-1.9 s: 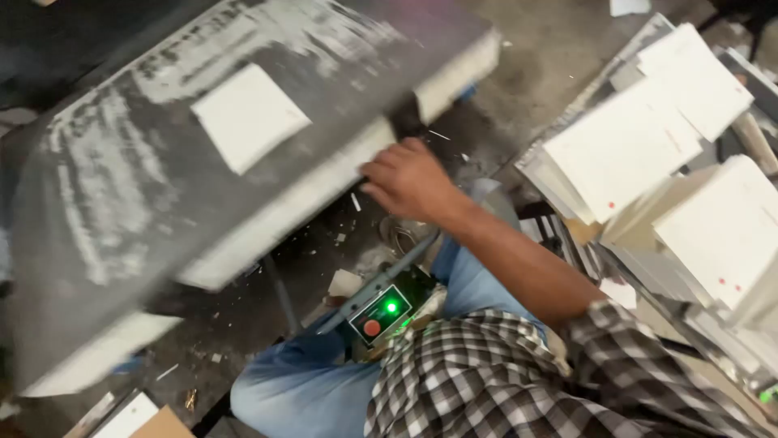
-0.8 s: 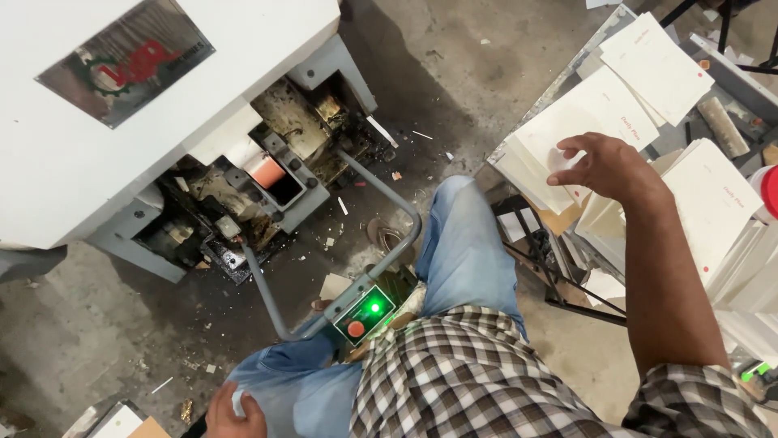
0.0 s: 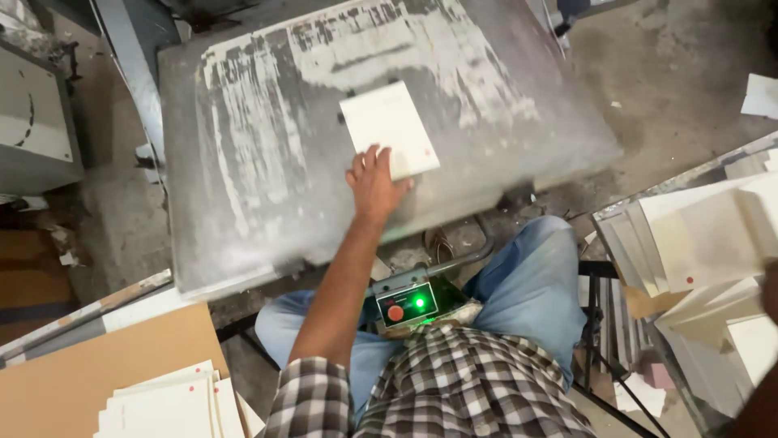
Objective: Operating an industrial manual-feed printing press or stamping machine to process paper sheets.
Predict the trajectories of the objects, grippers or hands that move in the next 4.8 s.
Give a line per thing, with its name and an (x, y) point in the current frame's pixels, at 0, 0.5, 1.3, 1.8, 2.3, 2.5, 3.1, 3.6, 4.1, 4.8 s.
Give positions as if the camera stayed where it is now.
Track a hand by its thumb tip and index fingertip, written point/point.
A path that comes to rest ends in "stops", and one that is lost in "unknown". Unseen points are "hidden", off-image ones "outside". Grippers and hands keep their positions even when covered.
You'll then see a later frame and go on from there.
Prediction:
white printed paper sheet: (389, 131) (389, 158) (155, 435) (154, 436) (163, 436) (153, 426) hidden hidden hidden hidden
white printed paper sheet: (723, 231) (608, 204) (389, 154) (388, 155) (385, 159) (373, 126) hidden hidden hidden (369, 178)
white printed paper sheet: hidden (680, 241) (680, 241) (680, 241) (680, 241) (680, 241) (738, 216) (721, 216) (719, 218) (677, 239)
left hand: (406, 180)/(391, 150) (386, 183)/(395, 169) (199, 432)/(190, 416) (203, 431)/(187, 416) (217, 403)/(185, 398) (235, 369)/(211, 356) (306, 306)/(300, 290) (312, 311)/(309, 296) (325, 283)/(325, 267) (370, 218)/(358, 199)

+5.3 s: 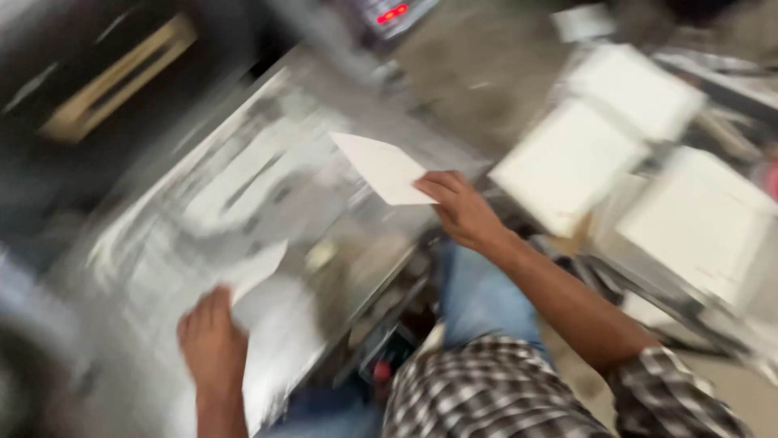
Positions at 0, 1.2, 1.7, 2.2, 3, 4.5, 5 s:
white printed paper sheet: (253, 273) outside outside hidden hidden hidden outside
white printed paper sheet: (385, 170) (304, 236) (287, 237) hidden hidden (266, 261) outside
white printed paper sheet: (569, 164) (569, 164) (569, 164) (569, 164) (584, 163) (384, 168) (325, 242)
left hand: (219, 313)/(223, 290) outside outside outside (275, 432)/(265, 422) (243, 295)/(248, 268) outside
right hand: (437, 206)/(419, 186) (350, 250)/(330, 245) (297, 254)/(297, 222) (447, 208)/(445, 195) (554, 209)/(563, 178) (428, 198)/(415, 179) (365, 264)/(344, 254)

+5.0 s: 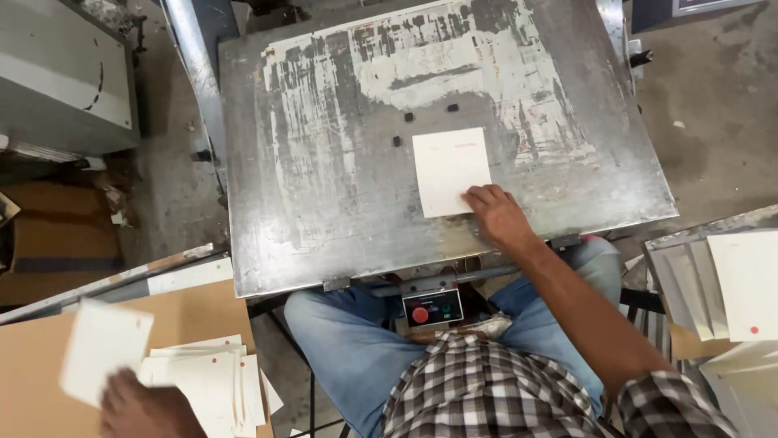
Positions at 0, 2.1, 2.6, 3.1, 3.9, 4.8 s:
white printed paper sheet: (107, 353) hidden hidden hidden (184, 389) hidden
white printed paper sheet: (452, 172) hidden hidden hidden (449, 155) (183, 404)
white printed paper sheet: (748, 286) outside (772, 272) outside hidden (445, 162)
right hand: (480, 216)/(467, 194) (704, 296)/(747, 278) (711, 293)/(737, 264) (740, 314)/(764, 295) unknown

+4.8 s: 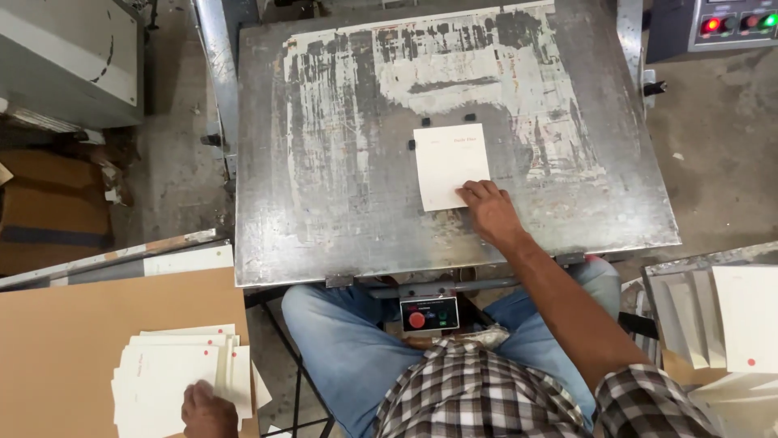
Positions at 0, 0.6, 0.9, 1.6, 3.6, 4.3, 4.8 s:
white printed paper sheet: (174, 392) (175, 392) (181, 390) hidden (181, 368) (181, 368) hidden
white printed paper sheet: (452, 167) (451, 168) (450, 170) hidden (463, 157) (133, 361) (171, 385)
white printed paper sheet: (749, 319) (749, 319) (749, 319) (749, 319) hidden (458, 172) (449, 164)
left hand: (210, 394)/(202, 380) (218, 396)/(201, 382) (222, 387)/(194, 381) (301, 301)/(296, 286) (449, 190)/(458, 176) (162, 374)/(160, 364) (214, 387)/(204, 372)
right hand: (476, 210)/(462, 191) (468, 214)/(462, 187) (445, 194)/(458, 166) (639, 246)/(655, 231) unknown

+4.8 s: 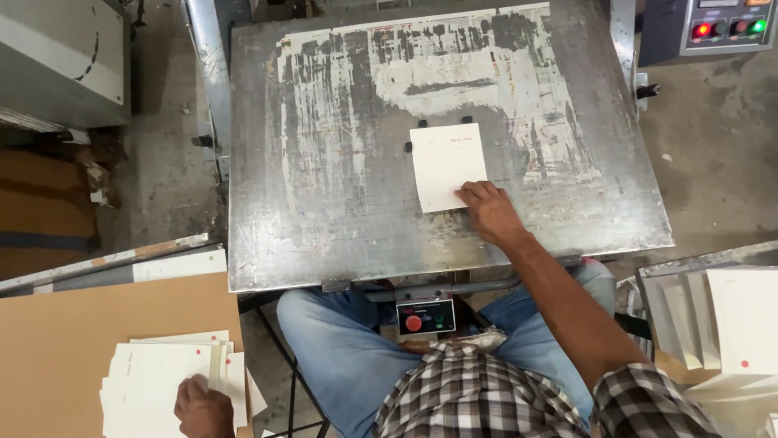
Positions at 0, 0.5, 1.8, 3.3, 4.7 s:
white printed paper sheet: (167, 389) (177, 385) hidden (203, 355) hidden
white printed paper sheet: (449, 167) (450, 169) hidden (462, 156) (162, 396)
white printed paper sheet: (746, 321) (746, 321) outside outside (453, 164)
left hand: (210, 390)/(200, 376) (218, 387)/(199, 372) (311, 295)/(309, 279) (451, 198)/(459, 184) (207, 396)/(194, 380)
right hand: (475, 207)/(461, 192) (450, 211)/(460, 176) (697, 307)/(746, 303) outside (480, 206)/(467, 190)

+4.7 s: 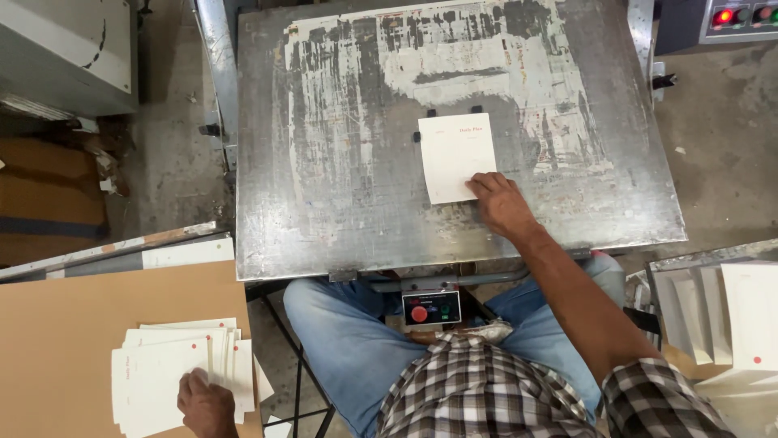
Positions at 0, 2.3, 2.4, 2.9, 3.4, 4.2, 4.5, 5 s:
white printed paper sheet: (167, 386) hidden hidden (200, 370) (200, 370) hidden hidden hidden
white printed paper sheet: (458, 157) hidden hidden (471, 134) (470, 156) (171, 384) (178, 387) (184, 383)
white printed paper sheet: (754, 316) outside outside outside outside (457, 159) (458, 157) (461, 164)
left hand: (211, 386)/(198, 371) (305, 281)/(304, 266) (330, 268)/(331, 252) (466, 192)/(458, 163) (457, 186)/(470, 169) (207, 386)/(203, 372) (220, 387)/(207, 370) (234, 372)/(212, 355)
right hand: (485, 200)/(472, 184) (729, 316)/(756, 300) (732, 317)/(760, 302) unknown

